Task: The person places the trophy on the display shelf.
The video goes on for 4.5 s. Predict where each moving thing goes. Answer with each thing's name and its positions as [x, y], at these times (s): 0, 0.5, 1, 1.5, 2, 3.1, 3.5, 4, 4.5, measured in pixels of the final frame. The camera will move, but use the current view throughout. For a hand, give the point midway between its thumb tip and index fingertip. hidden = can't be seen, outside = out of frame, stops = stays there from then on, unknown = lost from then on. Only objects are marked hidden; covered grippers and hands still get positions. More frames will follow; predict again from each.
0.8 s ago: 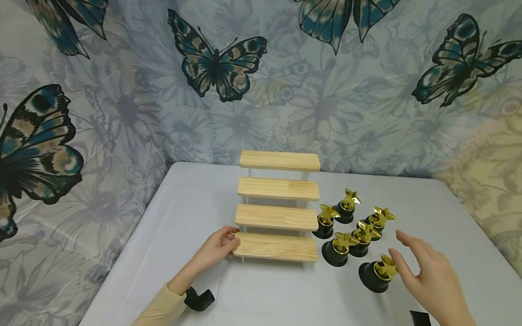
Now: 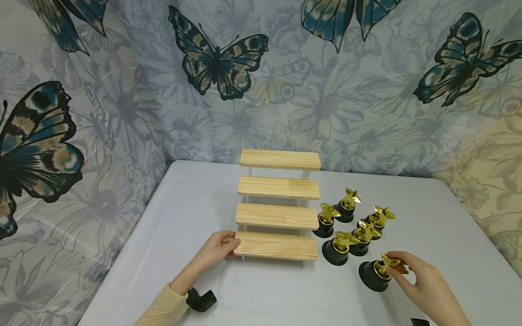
gold star trophy with black base: [380, 273] [379, 272] [379, 269] [375, 238] [347, 207] [285, 160] [270, 151] [262, 145] [254, 145]
right hand: [393, 265] [394, 264] [395, 258] [396, 229] [366, 195] [298, 142] [282, 132] [272, 127] [263, 126]

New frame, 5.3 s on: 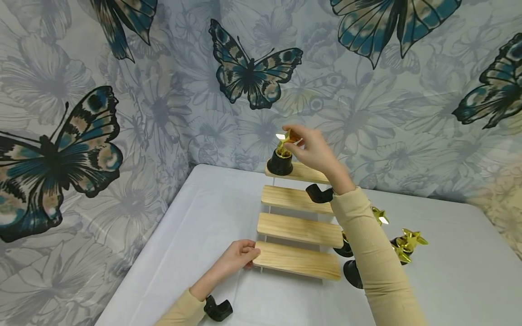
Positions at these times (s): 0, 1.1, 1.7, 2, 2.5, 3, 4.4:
gold star trophy with black base: [354, 273] [354, 273] [354, 273] [354, 273] [354, 273] [354, 273] [367, 273]
right hand: [290, 137] [287, 135] [326, 136] [354, 154] [380, 202] [381, 237] [377, 262]

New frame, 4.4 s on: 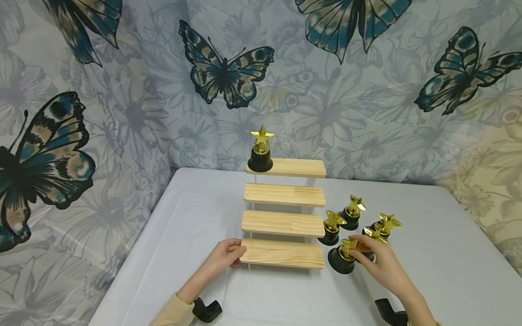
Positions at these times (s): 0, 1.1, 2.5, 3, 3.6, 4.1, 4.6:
gold star trophy with black base: [344, 256] [359, 224] [319, 166] [301, 160] [292, 155] stops
right hand: [356, 247] [376, 214] [333, 149] [313, 143] [302, 137] [298, 136] [295, 136]

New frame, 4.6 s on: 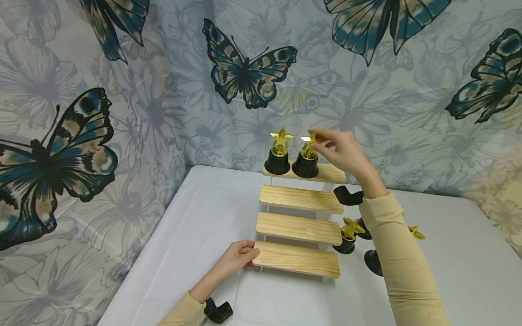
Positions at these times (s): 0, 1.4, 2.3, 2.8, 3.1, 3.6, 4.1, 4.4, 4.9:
gold star trophy with black base: [347, 236] [347, 236] [347, 236] [349, 237] [349, 237] [349, 236] [355, 229] [362, 220] [375, 194]
right hand: [316, 139] [366, 170] [366, 223] [360, 227] [360, 226] [360, 226] [368, 219] [382, 209] [400, 182]

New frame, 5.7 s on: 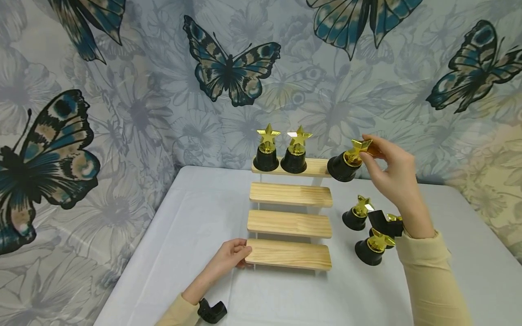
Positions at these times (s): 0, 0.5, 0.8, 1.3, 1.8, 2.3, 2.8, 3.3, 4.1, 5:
gold star trophy with black base: [347, 162] [333, 157] [328, 156] [324, 154] stops
right hand: [369, 145] [351, 140] [343, 137] [336, 136] [333, 134] [334, 133] [350, 132] [376, 165] [386, 221] [388, 237]

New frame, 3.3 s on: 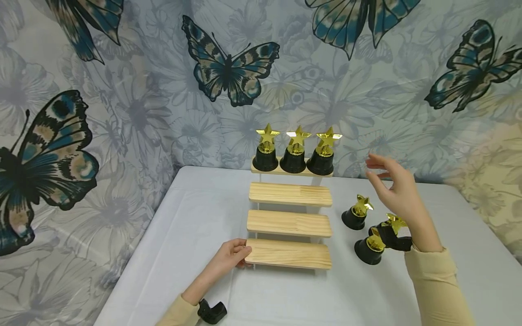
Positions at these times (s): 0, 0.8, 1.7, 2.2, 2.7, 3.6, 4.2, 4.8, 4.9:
gold star trophy with black base: [372, 246] [372, 246] [374, 246] [374, 246] [376, 226] [344, 188] [294, 185] [269, 184] [267, 184]
right hand: [375, 164] [385, 220] [388, 237] [388, 235] [392, 216] [361, 177] [306, 172] [278, 169] [275, 169]

